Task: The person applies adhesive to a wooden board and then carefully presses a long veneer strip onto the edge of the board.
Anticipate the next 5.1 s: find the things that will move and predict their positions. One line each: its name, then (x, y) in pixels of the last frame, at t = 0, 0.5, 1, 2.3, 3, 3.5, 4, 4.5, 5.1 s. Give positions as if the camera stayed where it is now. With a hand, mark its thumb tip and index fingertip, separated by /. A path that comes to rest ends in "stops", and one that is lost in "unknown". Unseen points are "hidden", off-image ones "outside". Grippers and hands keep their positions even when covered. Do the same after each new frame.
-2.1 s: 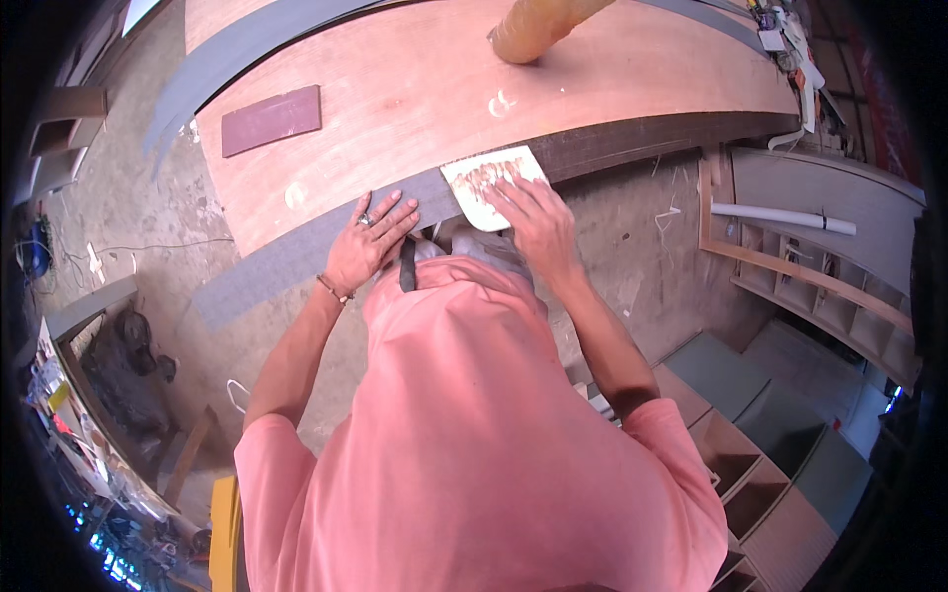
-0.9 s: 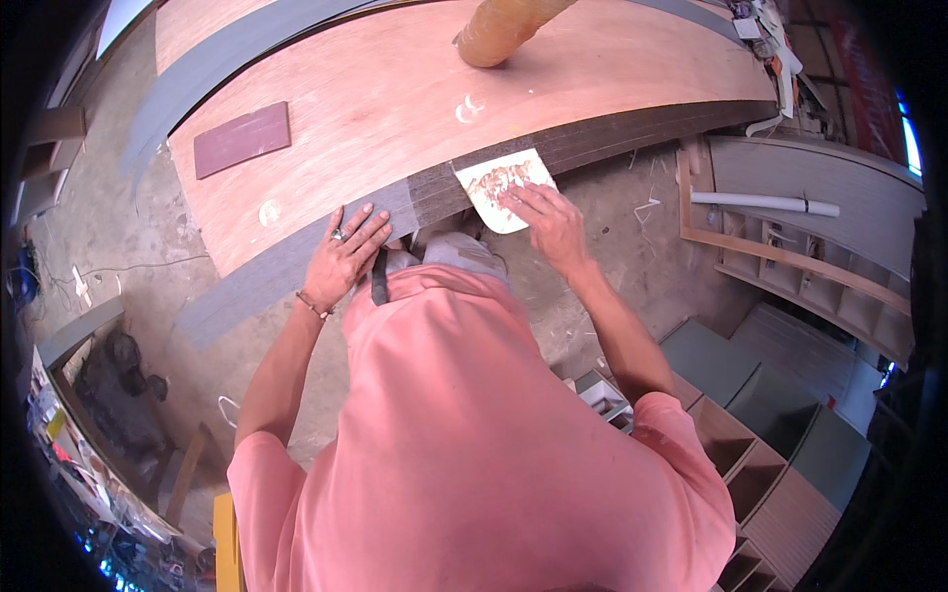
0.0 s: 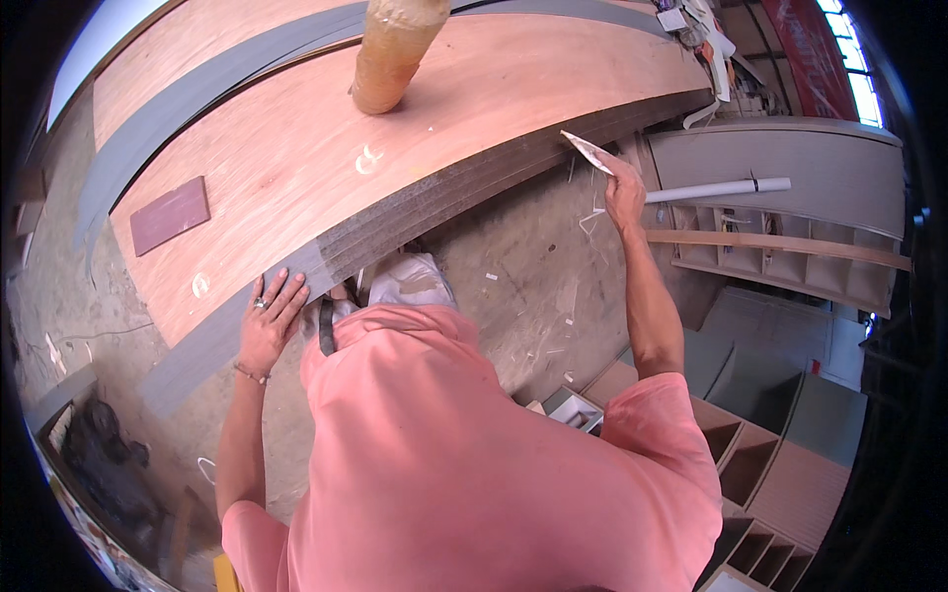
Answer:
white glue-stained spreader: (590, 152) (586, 138) (551, 142) (413, 226) (305, 285) (304, 281) (324, 332) (335, 265) (359, 288)
left hand: (296, 312)/(305, 287) (283, 310)/(293, 295) (286, 311)/(295, 292) (298, 311)/(302, 287) (258, 338)/(259, 311) stops
right hand: (613, 172)/(602, 151) (612, 155)/(600, 138) (563, 149)/(560, 140) (439, 238)/(428, 222) (326, 309)/(301, 297) (334, 297)/(304, 285) (354, 333)/(325, 326) (363, 287)/(333, 275) (390, 307)/(362, 297)

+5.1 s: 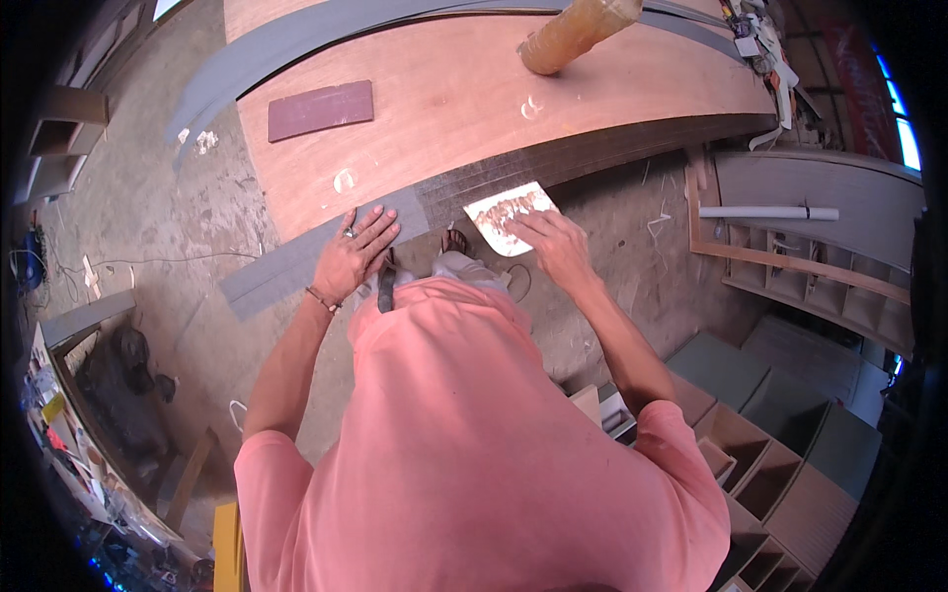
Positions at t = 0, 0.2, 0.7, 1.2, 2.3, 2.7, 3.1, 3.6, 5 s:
white glue-stained spreader: (510, 216) (505, 210) (472, 198) (467, 236) (640, 171) (660, 196) (666, 175) (607, 141) (542, 166)
plastic bottle of amber glue: (576, 33) (576, 33) (576, 33) (576, 33) (576, 33) (568, 6) (591, 17) (538, 141) (462, 159)
left hand: (382, 254)/(398, 225) (385, 253)/(399, 225) (384, 254)/(399, 224) (383, 255)/(398, 226) (555, 68)/(509, 8) (584, 22)/(524, 3) (586, 39)/(549, 2) (479, 176)/(479, 118) (407, 200)/(399, 153)
right hand: (535, 238)/(512, 224) (529, 231)/(509, 214) (496, 219)/(472, 200) (492, 261)/(465, 245) (659, 189)/(647, 172) (678, 214)/(665, 198) (687, 190)/(673, 173) (630, 138)/(612, 124) (564, 155)/(542, 146)

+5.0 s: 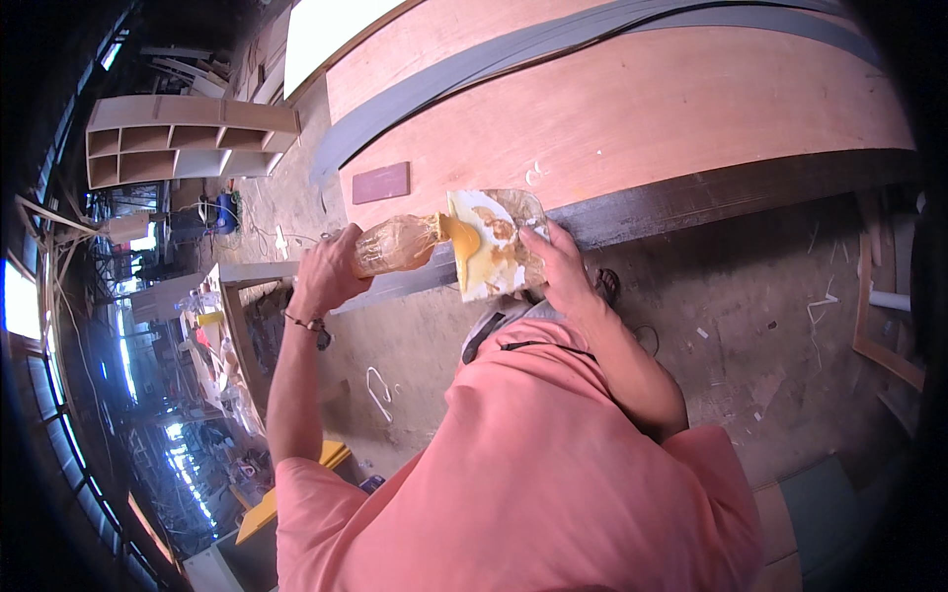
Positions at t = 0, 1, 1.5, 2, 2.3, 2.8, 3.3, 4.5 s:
white glue-stained spreader: (496, 243) (535, 284) (495, 301) (423, 285) (426, 274) (427, 273) (434, 302) (444, 308)
plastic bottle of amber glue: (393, 244) (362, 144) (368, 137) (364, 167) stops
left hand: (366, 268)/(357, 240) (407, 146)/(381, 126) (414, 151)/(379, 120) (408, 304)/(404, 276) (407, 298)/(410, 279) stops
right hand: (522, 230)/(509, 220) (542, 316)/(561, 287) (495, 332)/(514, 310) (438, 306)/(416, 291) (443, 295)/(418, 281) (444, 293)/(422, 278) (448, 325)/(429, 309) (462, 323)/(441, 307)

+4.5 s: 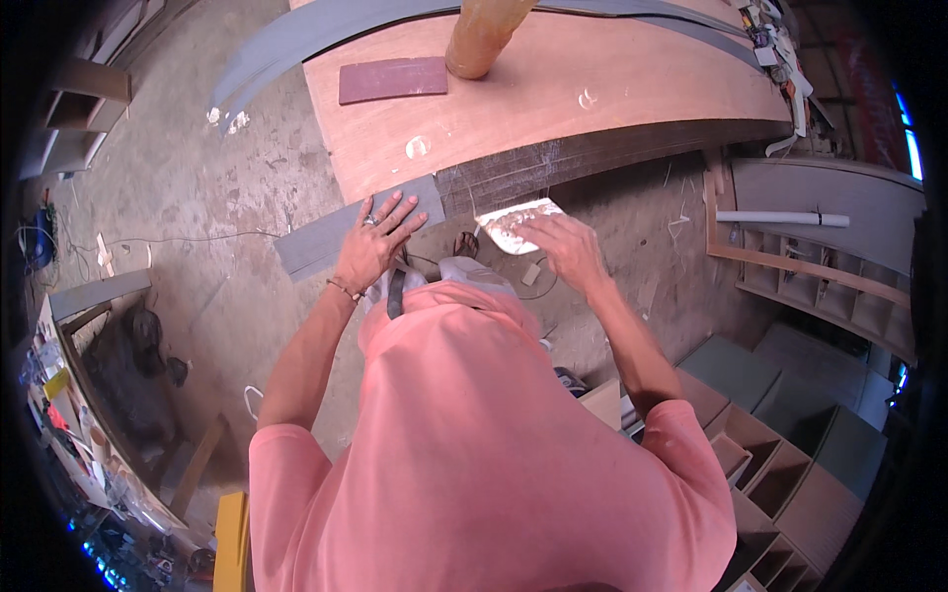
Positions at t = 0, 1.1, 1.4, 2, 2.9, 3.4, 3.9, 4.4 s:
white glue-stained spreader: (517, 225) (457, 226) (442, 230) (420, 207) (475, 206) (499, 168) (416, 198) (375, 224)
left hand: (405, 239)/(425, 213) (368, 251)/(386, 226) (370, 252)/(387, 226) (362, 256)/(377, 230) (361, 257)/(377, 230) (361, 258)/(376, 231) (301, 252)/(263, 231) (327, 246)/(334, 245)
right hand: (547, 237)/(520, 222) (480, 252)/(452, 237) (467, 254)/(438, 238) (438, 232)/(410, 216) (502, 233)/(477, 213) (520, 189)/(516, 171) (430, 221)/(427, 198) (387, 246)/(384, 220)

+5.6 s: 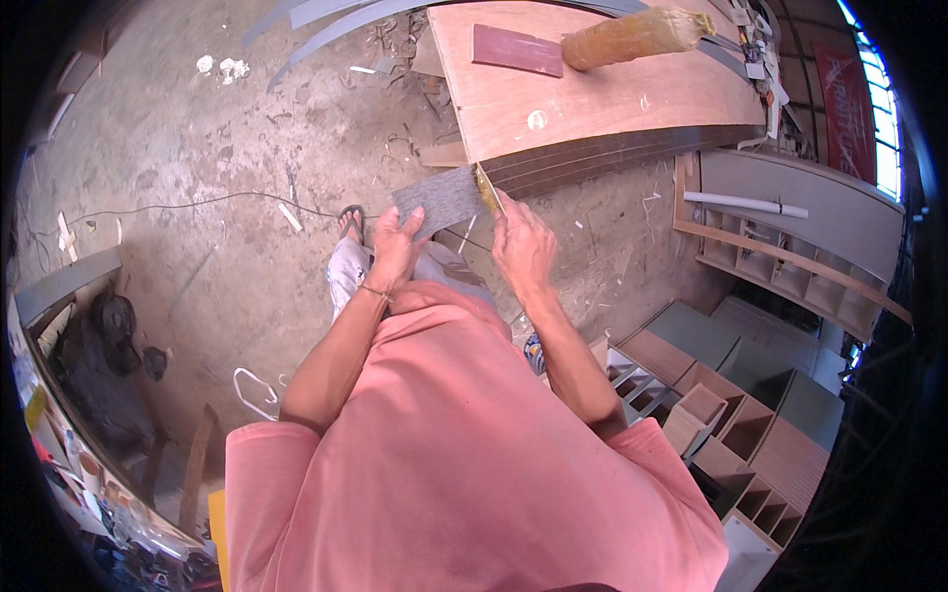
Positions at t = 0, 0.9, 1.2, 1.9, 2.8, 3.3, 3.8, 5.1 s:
white glue-stained spreader: (489, 192) (472, 239) (530, 189) (544, 175) (434, 193) (380, 180) (554, 177) (462, 201)
left hand: (420, 208)/(423, 196) (409, 195)/(421, 194) (424, 204)/(422, 190) (430, 221)/(421, 203) (365, 200)/(430, 186) (345, 203)/(421, 183) (392, 205)/(416, 195) (402, 203)/(424, 195)
right hand: (502, 214)/(500, 191) (507, 259)/(495, 236) (555, 219)/(540, 196) (562, 195)/(560, 174) (449, 199)/(447, 186) (407, 178)/(405, 171) (583, 202)/(569, 179) (482, 218)/(479, 198)

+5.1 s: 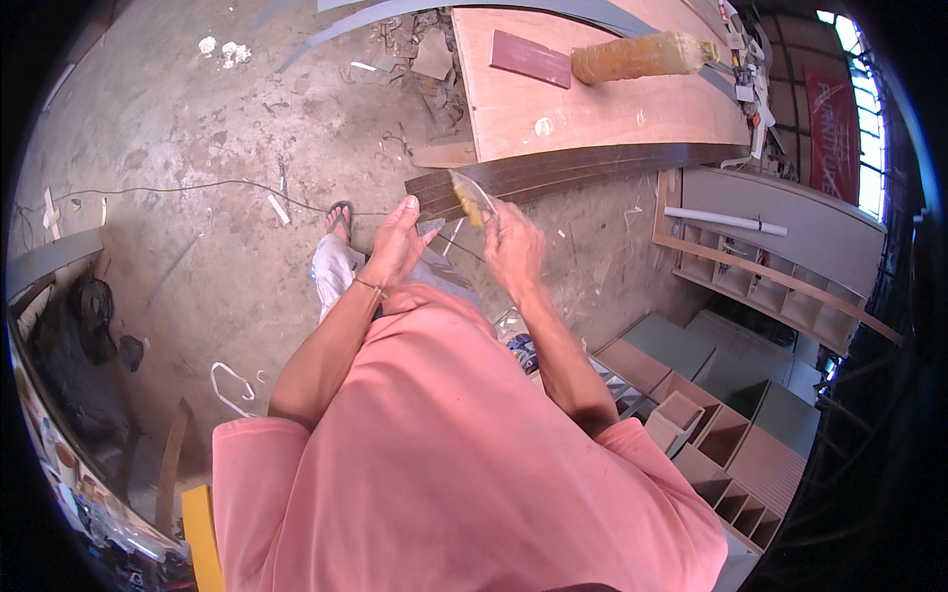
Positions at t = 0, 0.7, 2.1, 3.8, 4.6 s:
white glue-stained spreader: (471, 198) (441, 224) (779, 159) (710, 83) (875, 136)
left hand: (410, 196)/(431, 190) (360, 172)/(422, 193) (226, 273)/(224, 267) (649, 71)/(640, 28) (650, 73)/(641, 31)
right hand: (490, 216)/(488, 196) (462, 241)/(459, 226) (780, 187)/(792, 173) (706, 112)/(712, 90) (865, 150)/(868, 138)

